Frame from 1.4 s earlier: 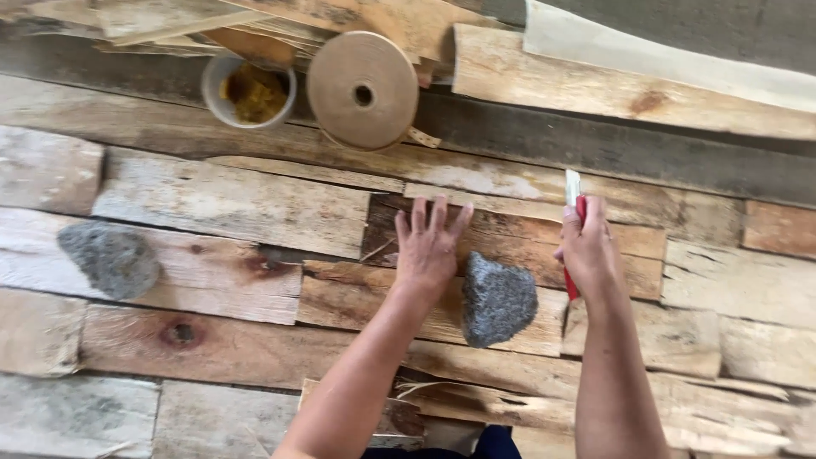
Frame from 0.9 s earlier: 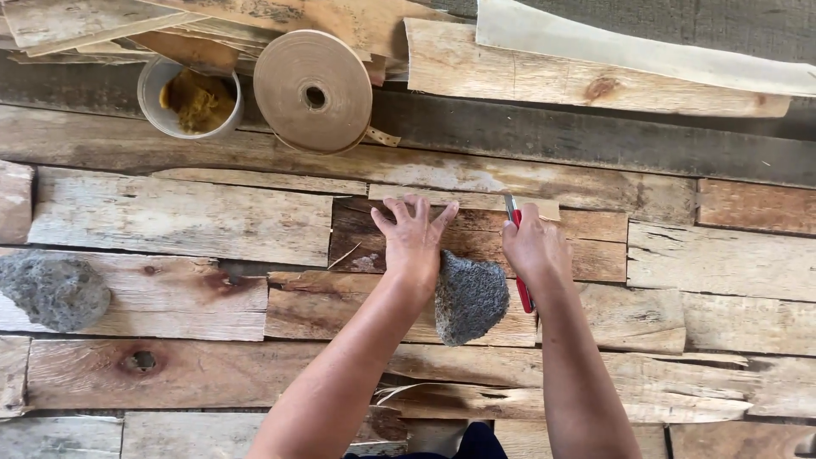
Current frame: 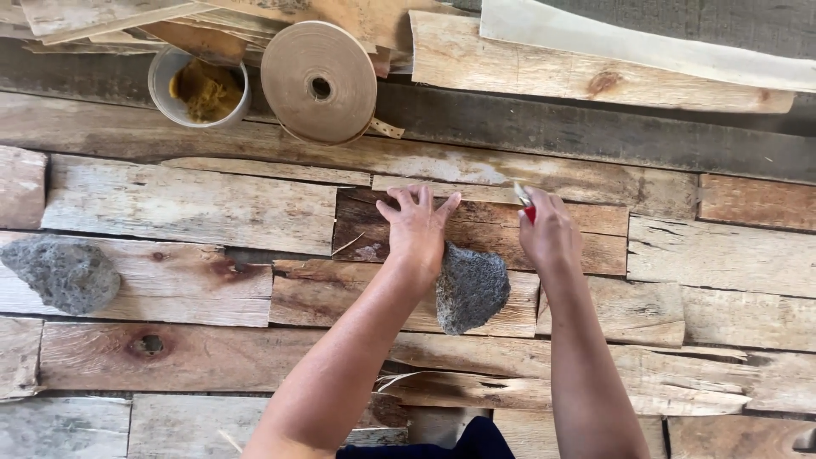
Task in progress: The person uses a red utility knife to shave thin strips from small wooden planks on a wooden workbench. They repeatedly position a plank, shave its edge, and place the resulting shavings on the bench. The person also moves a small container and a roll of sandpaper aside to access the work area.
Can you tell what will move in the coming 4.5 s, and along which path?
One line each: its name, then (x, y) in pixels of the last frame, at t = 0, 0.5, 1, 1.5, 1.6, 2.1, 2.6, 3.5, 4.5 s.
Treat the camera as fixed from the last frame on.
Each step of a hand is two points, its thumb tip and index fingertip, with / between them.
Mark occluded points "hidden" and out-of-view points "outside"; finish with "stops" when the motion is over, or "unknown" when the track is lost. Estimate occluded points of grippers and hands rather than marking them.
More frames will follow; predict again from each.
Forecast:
red utility knife: (528, 210) (526, 187) (579, 261) outside outside outside outside outside outside
thin pale wood strip: (464, 193) (469, 194) (478, 225) outside outside outside outside outside outside
left hand: (430, 223)/(455, 201) (419, 238)/(447, 195) (422, 309)/(439, 281) outside outside outside outside outside outside
right hand: (524, 217)/(525, 196) (523, 213)/(520, 194) (560, 281)/(558, 271) outside outside outside outside outside outside

